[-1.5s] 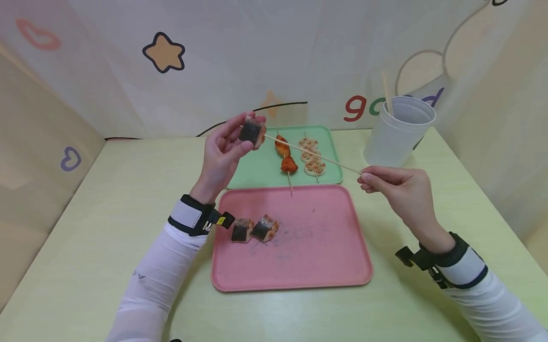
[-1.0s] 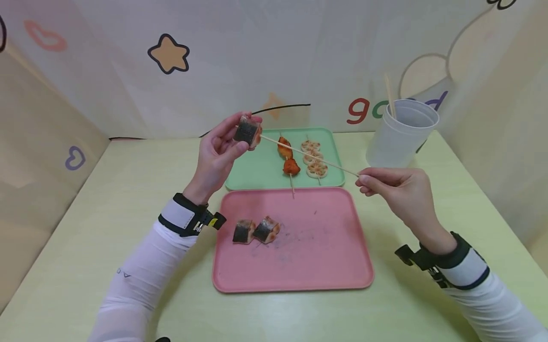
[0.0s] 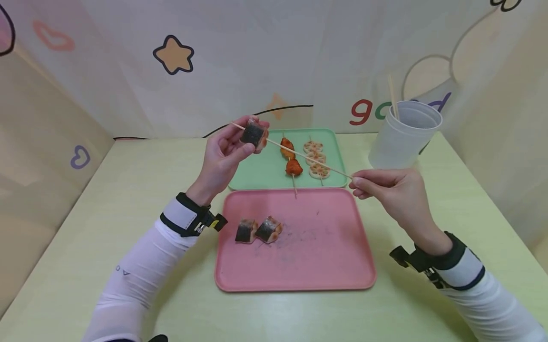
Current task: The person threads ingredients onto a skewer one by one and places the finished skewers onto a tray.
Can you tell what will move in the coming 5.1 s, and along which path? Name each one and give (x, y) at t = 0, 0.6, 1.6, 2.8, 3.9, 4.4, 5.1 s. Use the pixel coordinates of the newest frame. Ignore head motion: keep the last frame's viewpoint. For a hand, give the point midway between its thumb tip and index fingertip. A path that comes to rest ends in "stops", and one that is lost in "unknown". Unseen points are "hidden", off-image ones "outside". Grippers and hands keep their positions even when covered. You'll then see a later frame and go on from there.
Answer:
thin wooden skewer: (295, 153) (294, 151) hidden (274, 153) (328, 151) (349, 145) (343, 143)
dark-skinned fish chunk: (254, 135) (254, 135) hidden (304, 172) (357, 167) (376, 163) (370, 160)

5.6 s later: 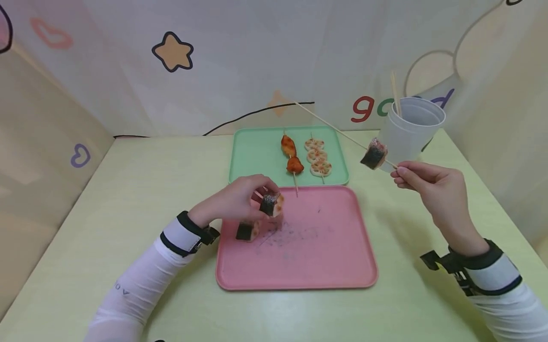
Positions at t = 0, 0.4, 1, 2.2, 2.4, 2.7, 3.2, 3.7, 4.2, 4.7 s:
thin wooden skewer: (349, 138) (349, 136) (337, 132) (318, 138) (316, 138) (316, 138) (316, 139) (315, 140) (317, 147) (315, 156)
dark-skinned fish chunk: (374, 154) (376, 153) (366, 152) (356, 157) (355, 159) (355, 159) (355, 159) (353, 160) (361, 168) (355, 173)
dark-skinned fish chunk: (271, 204) (267, 183) (254, 148) (245, 107) (243, 106) (244, 106) (242, 106) (250, 109) (264, 121) (267, 138)
left hand: (277, 203) (273, 184) (262, 147) (253, 107) (252, 107) (251, 107) (250, 107) (256, 109) (269, 122) (275, 138)
right hand: (393, 169) (394, 169) (386, 167) (378, 171) (378, 172) (377, 172) (377, 172) (376, 173) (375, 178) (371, 180)

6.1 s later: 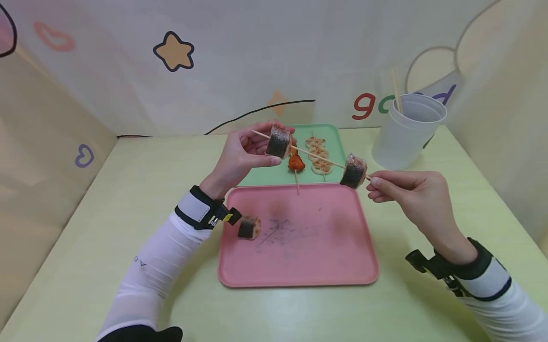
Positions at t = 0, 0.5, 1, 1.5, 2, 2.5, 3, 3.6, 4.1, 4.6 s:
thin wooden skewer: (313, 155) (312, 155) (312, 155) (293, 161) (295, 156) (304, 155) (332, 155) (353, 156) (355, 159) (341, 156)
dark-skinned fish chunk: (354, 172) (355, 172) (352, 173) (330, 182) (334, 176) (343, 173) (365, 170) (385, 173) (386, 174) (377, 173)
dark-skinned fish chunk: (279, 143) (278, 142) (277, 141) (302, 168) (306, 162) (316, 162) (340, 159) (360, 160) (362, 162) (352, 162)
dark-skinned fish chunk: (249, 228) (249, 228) (249, 228) (249, 228) (249, 228) (249, 228) (249, 228) (247, 227) (247, 227) (251, 212)
left hand: (285, 145) (286, 145) (285, 144) (305, 167) (310, 163) (291, 176) (255, 218) (254, 226) (256, 225) (258, 209)
right hand: (369, 180) (371, 179) (368, 180) (354, 189) (350, 186) (360, 180) (379, 177) (398, 179) (400, 181) (391, 179)

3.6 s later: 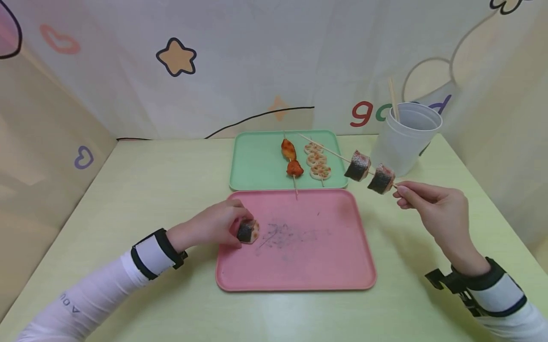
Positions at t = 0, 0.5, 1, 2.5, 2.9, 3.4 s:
thin wooden skewer: (351, 162) (353, 165) (340, 162) (309, 145) (309, 145) hidden
dark-skinned fish chunk: (382, 180) (383, 181) (374, 179) (355, 166) (356, 166) hidden
dark-skinned fish chunk: (358, 166) (359, 169) (350, 168) (328, 154) (328, 154) hidden
dark-skinned fish chunk: (247, 231) (247, 231) (251, 217) (234, 115) (231, 111) hidden
left hand: (253, 229) (255, 228) (257, 213) (241, 115) (239, 112) unknown
right hand: (395, 186) (397, 187) (388, 186) (370, 175) (372, 176) unknown

